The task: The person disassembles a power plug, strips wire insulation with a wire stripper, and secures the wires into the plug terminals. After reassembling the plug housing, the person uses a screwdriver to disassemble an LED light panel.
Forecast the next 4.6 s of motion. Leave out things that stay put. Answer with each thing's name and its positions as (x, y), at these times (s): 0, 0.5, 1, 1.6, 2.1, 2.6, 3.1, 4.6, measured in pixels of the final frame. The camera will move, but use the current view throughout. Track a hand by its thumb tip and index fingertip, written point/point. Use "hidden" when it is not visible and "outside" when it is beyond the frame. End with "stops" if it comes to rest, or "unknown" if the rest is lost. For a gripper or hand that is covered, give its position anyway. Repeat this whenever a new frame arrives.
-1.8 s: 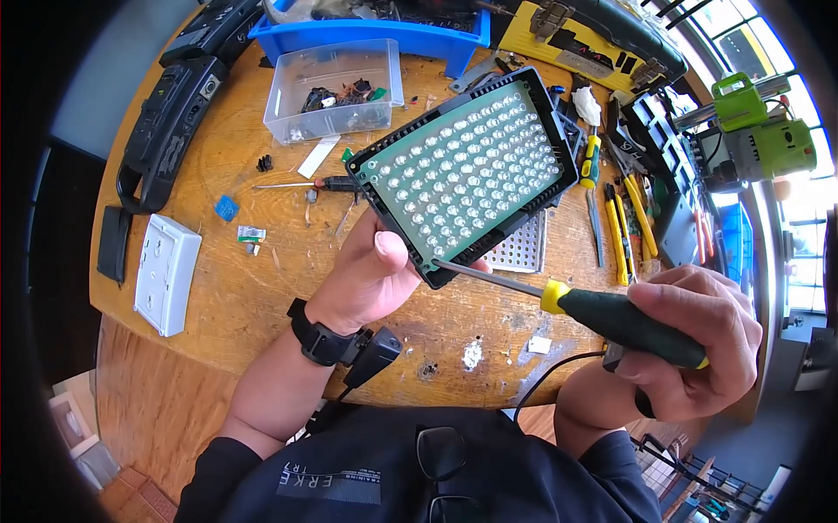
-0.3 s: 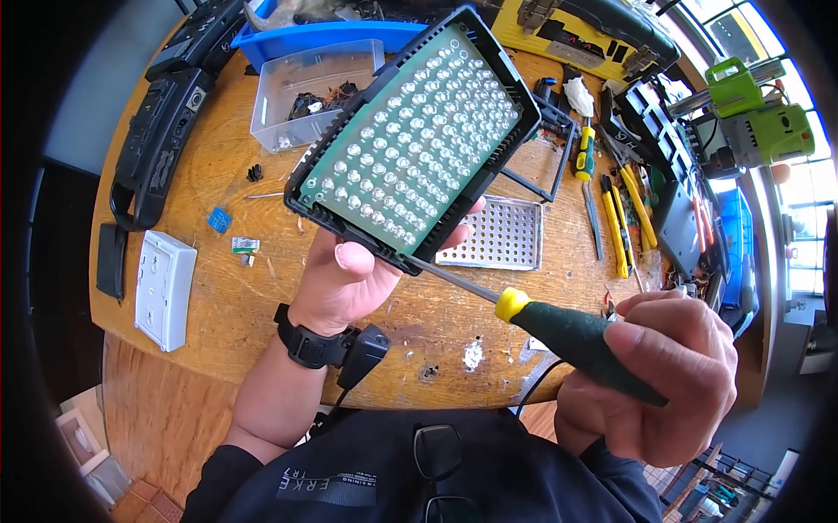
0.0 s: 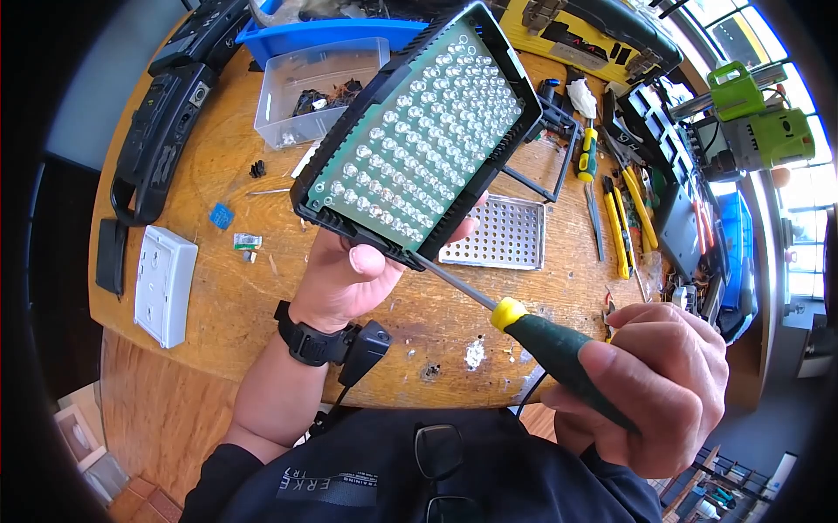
large green and yellow screwdriver: (519, 319) (525, 327) (531, 324) (527, 318) (530, 308) (534, 310) (529, 317) (538, 308)
right hand: (533, 402)/(605, 341) (525, 426)/(633, 317) (533, 425)/(627, 327) (535, 418)/(621, 325) (532, 427)/(632, 308) (549, 404)/(633, 303) (550, 404)/(616, 306) (551, 397)/(631, 301)

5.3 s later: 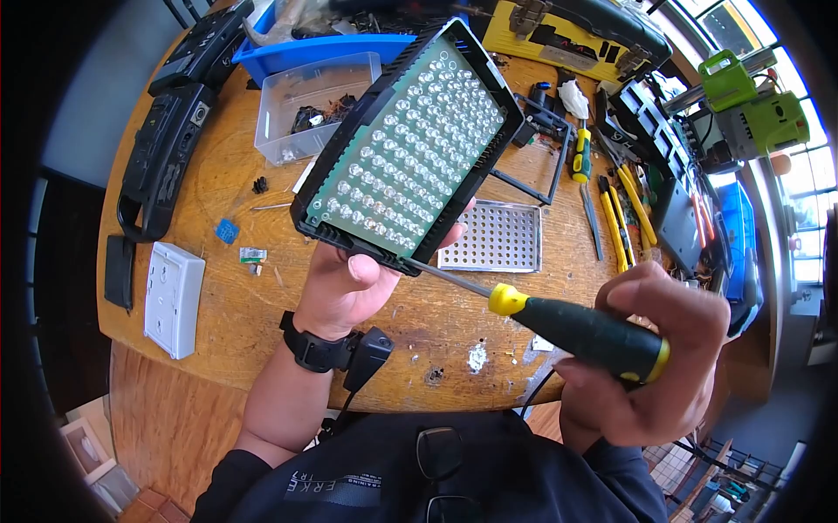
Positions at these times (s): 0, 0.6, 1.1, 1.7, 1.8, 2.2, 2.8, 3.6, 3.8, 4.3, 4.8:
LED light panel in black housing: (406, 149) (402, 145) (398, 141) (392, 150) (391, 151) (383, 145) (390, 148) (390, 147) (391, 147) (389, 145) (384, 144)
right hand: (548, 378)/(622, 290) (524, 396)/(607, 301) (562, 365)/(602, 324) (544, 383)/(606, 306) (548, 378)/(616, 295) (569, 366)/(609, 316) (530, 392)/(602, 301) (530, 396)/(610, 288) (545, 396)/(611, 308) (543, 391)/(612, 291) (554, 361)/(604, 294)

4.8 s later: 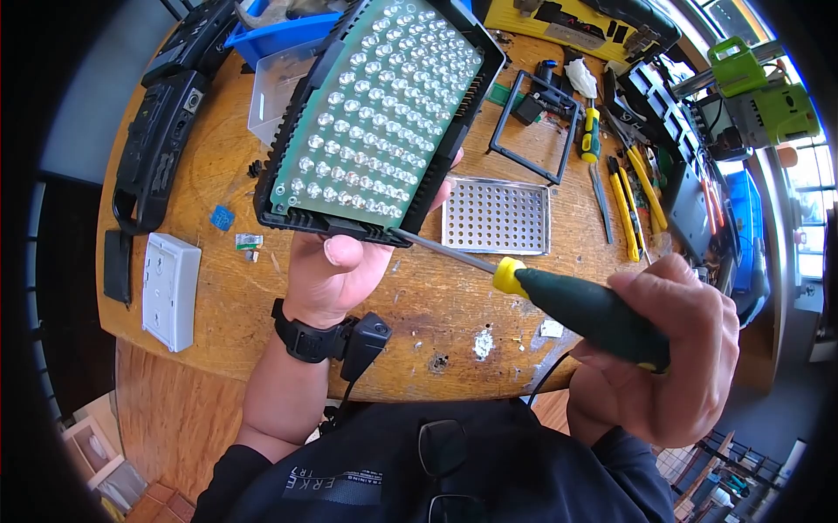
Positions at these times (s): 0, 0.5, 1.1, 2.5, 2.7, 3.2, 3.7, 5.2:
LED light panel in black housing: (380, 114) (382, 113) hidden hidden (385, 111) (418, 126) (432, 137) (436, 141)
large green and yellow screwdriver: (522, 281) (529, 286) (529, 279) (524, 274) (524, 284) (601, 267) (566, 280) (514, 325)
right hand: (569, 354)/(626, 281) (549, 387)/(631, 303) (558, 360)/(630, 279) (560, 364)/(633, 288) (553, 382)/(636, 310) (656, 377)/(702, 256) (631, 349)/(671, 275) (532, 424)/(597, 347)

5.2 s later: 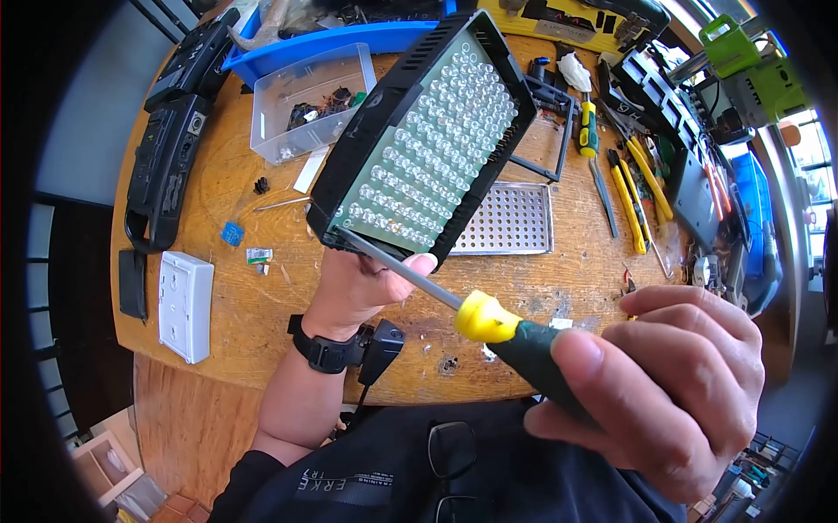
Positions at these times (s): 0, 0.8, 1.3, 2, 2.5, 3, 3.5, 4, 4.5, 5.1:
LED light panel in black housing: (426, 149) (438, 159) (445, 187) (453, 190) (447, 187) (445, 190) (444, 195) (420, 153) stops
large green and yellow screwdriver: (492, 322) (658, 290) (733, 227) (719, 210) (711, 205) (698, 209) (697, 220) (738, 240) (710, 227) (707, 225)
left hand: (427, 264)/(414, 207) (408, 286)/(404, 194) (401, 322)/(409, 214) (415, 322)/(406, 213) (415, 314)/(400, 215) (416, 309)/(397, 222) (414, 316)/(399, 228) (388, 304)/(423, 167) (395, 317)/(424, 176) (387, 312)/(405, 183)
right hand: (521, 419)/(567, 340) (668, 439)/(751, 287) (767, 359)/(807, 263) (750, 332)/(809, 259) (723, 312)/(784, 252) (723, 319)/(788, 258) (738, 330)/(772, 247) (747, 347)/(802, 273) (732, 325)/(787, 255) (729, 329)/(782, 257)

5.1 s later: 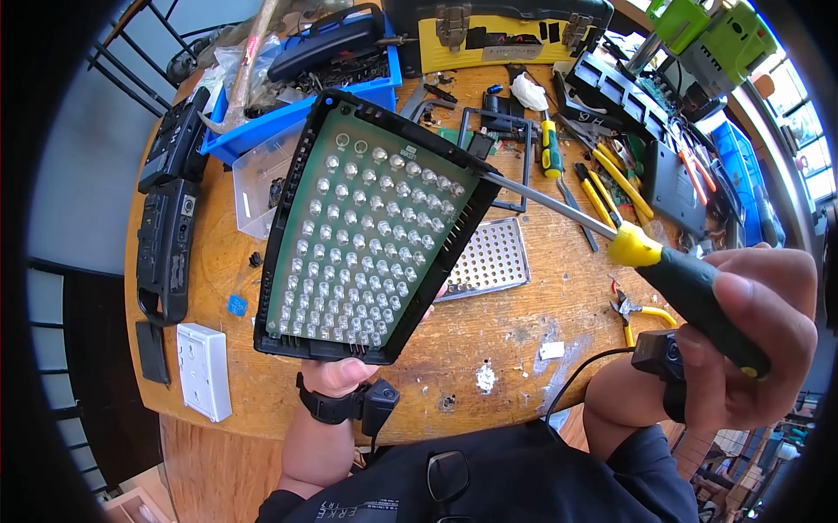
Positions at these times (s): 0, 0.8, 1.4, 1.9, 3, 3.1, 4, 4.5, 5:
LED light panel in black housing: (369, 231) (371, 231) (371, 230) (373, 229) (401, 250) (400, 250) (388, 236) (417, 282) (420, 288)
large green and yellow screwdriver: (638, 248) (636, 249) (625, 250) (611, 250) (620, 254) (625, 254) (694, 293) (679, 325) (660, 329)
left hand: (359, 370)/(364, 254) (357, 370)/(364, 252) (359, 366)/(356, 254) (365, 356)/(351, 256) (388, 366)/(369, 283) (389, 366)/(368, 280) (326, 353)/(387, 244) (268, 332)/(367, 251) (270, 345)/(350, 251)
right hand: (688, 347)/(729, 269) (682, 346)/(730, 269) (674, 346)/(708, 292) (659, 344)/(674, 303) (656, 347)/(714, 257) (663, 355)/(726, 257) (710, 453)/(790, 278) (674, 461)/(789, 341) (684, 491)/(795, 354)

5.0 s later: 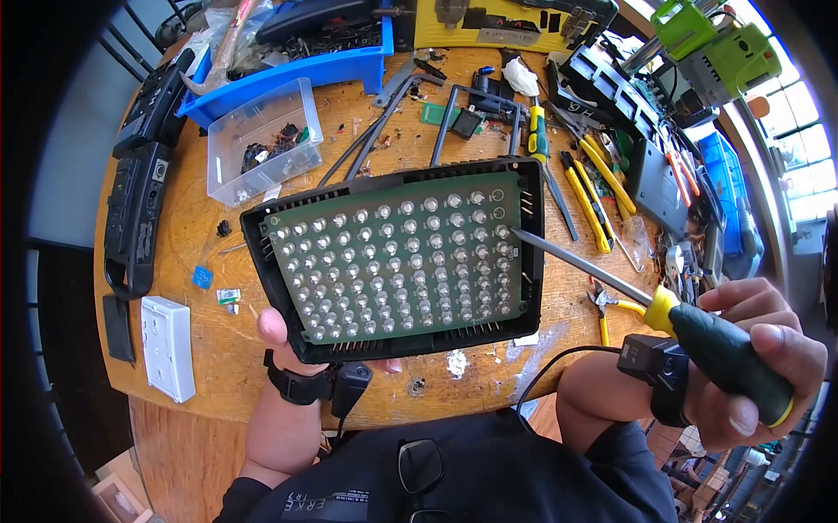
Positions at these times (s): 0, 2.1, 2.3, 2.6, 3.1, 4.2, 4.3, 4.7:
large green and yellow screwdriver: (668, 312) (674, 330) (677, 337) (667, 335) (667, 359) (664, 363) (664, 362) (670, 356)
right hand: (690, 482)/(802, 343) (682, 522)/(785, 364) outside/(779, 385) (697, 491)/(767, 347) (704, 493)/(763, 363) (710, 491)/(759, 367) (715, 497)/(767, 370) (724, 492)/(775, 360)

